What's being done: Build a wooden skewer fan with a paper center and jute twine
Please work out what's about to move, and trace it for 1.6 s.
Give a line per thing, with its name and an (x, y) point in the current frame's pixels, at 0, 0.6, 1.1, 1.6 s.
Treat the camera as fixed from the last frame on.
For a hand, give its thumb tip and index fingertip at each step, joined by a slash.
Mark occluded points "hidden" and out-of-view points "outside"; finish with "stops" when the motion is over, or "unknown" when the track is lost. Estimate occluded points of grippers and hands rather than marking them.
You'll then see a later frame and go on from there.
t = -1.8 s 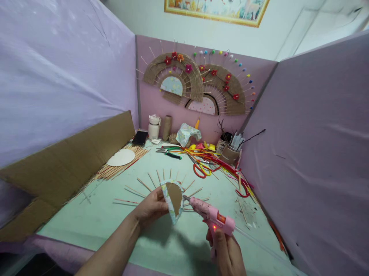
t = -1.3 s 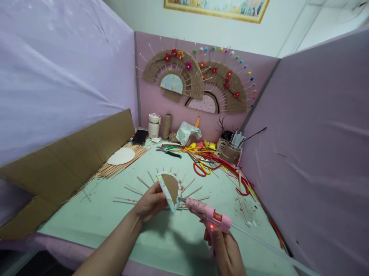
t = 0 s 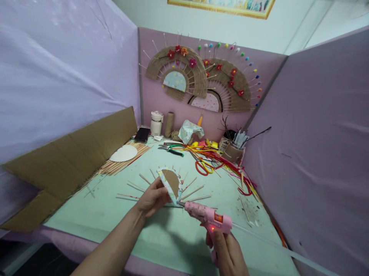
pink hot glue gun: (212, 219) (236, 214) (227, 214) (227, 213)
paper-covered cardboard semicircle: (171, 184) (174, 208) (165, 200) (140, 201)
left hand: (170, 189)/(175, 177) (171, 212)/(177, 194) (161, 197)/(169, 186) (138, 201)/(143, 195)
right hand: (215, 225)/(206, 242) (243, 219)/(217, 218) (231, 217)/(210, 220) (231, 216)/(211, 221)

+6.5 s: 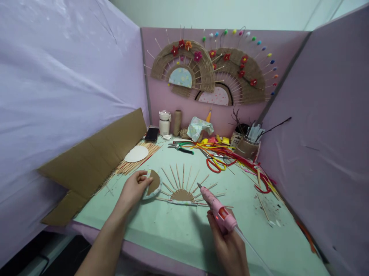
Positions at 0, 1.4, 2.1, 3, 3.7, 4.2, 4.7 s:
pink hot glue gun: (219, 210) (229, 206) (235, 209) (230, 215) (227, 216) stops
paper-covered cardboard semicircle: (151, 184) (198, 209) (185, 202) (185, 199) (179, 191) (175, 187) (173, 185)
left hand: (156, 177)/(149, 175) (195, 208)/(196, 196) (184, 208)/(190, 188) (184, 211)/(190, 188) (179, 202)/(183, 179) (176, 196)/(177, 172) (176, 193)/(176, 173)
right hand: (210, 214)/(212, 198) (211, 208)/(211, 213) (230, 210)/(214, 214) (231, 219)/(219, 233) (227, 222)/(221, 241) (227, 223)/(223, 243) (226, 225)/(218, 240)

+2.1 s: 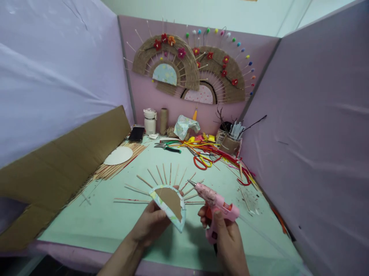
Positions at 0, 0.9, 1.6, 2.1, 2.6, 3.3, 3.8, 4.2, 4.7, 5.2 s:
pink hot glue gun: (219, 205) (213, 212) (211, 214) (211, 214) (210, 215) (205, 222) (206, 221) stops
paper-covered cardboard semicircle: (170, 204) (170, 201) (163, 194) (159, 189) (157, 187) (173, 199) (172, 200) (171, 199) (167, 196) (167, 195)
left hand: (168, 210)/(176, 189) (169, 214)/(175, 189) (163, 205)/(169, 180) (159, 199)/(162, 173) (160, 196)/(160, 175) (176, 217)/(175, 188) (176, 217)/(174, 187) (173, 216)/(173, 187) (169, 211)/(169, 185) (168, 210)/(168, 183)
right hand: (214, 207)/(199, 213) (214, 217)/(203, 231) (210, 220)/(205, 239) (211, 221)/(207, 241) (210, 223)/(203, 238) (205, 231)/(191, 226) unknown

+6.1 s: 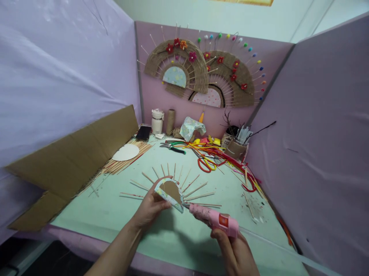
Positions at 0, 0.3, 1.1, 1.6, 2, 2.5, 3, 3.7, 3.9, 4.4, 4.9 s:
pink hot glue gun: (216, 219) (214, 220) (217, 216) (250, 208) (263, 209) (264, 209) (255, 201) (257, 211) stops
paper-covered cardboard semicircle: (170, 192) (176, 201) (176, 200) (178, 187) (181, 194) (180, 196) (179, 195) (173, 197) (172, 196) (169, 196) (168, 195)
left hand: (170, 203)/(170, 178) (175, 216)/(179, 185) (176, 213)/(178, 185) (177, 193)/(179, 177) (174, 198)/(179, 190) (174, 199)/(179, 191) (172, 197)/(178, 190) (152, 205)/(160, 186) (158, 205)/(162, 189) (160, 202)/(162, 190) (159, 201)/(161, 185)
right hand: (213, 226)/(200, 218) (214, 230)/(202, 219) (213, 224)/(202, 213) (250, 210)/(239, 214) (260, 210)/(251, 210) (261, 210)/(254, 205) (260, 206)/(258, 197) (217, 201)/(216, 184) (179, 200)/(177, 184) (174, 201)/(173, 187) (172, 200)/(171, 188)

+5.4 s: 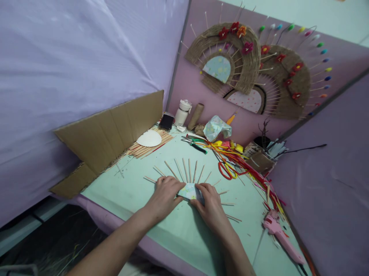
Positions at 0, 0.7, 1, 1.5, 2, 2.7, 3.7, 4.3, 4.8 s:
paper-covered cardboard semicircle: (190, 192) (194, 193) (197, 193) (195, 192) (194, 192) (192, 188) (204, 154) (205, 158) (205, 160)
wooden skewer fan on cardboard base: (190, 189) (190, 189) (190, 189) (190, 189) (190, 189) (189, 185) (200, 151) (201, 154) (200, 156)
left hand: (182, 197)/(187, 188) (183, 195)/(189, 188) (187, 196)/(193, 194) (187, 197)/(193, 195) (185, 195)/(191, 192) (193, 209)/(188, 197) (199, 154)/(198, 146) (200, 154)/(200, 150) (201, 154)/(200, 151)
right hand: (194, 198)/(193, 185) (213, 209)/(209, 198) (208, 205)/(202, 195) (206, 204)/(201, 198) (195, 201)/(198, 181) (198, 196)/(196, 177) (219, 157)/(212, 158) (219, 160)/(214, 159) (218, 161)/(214, 160)

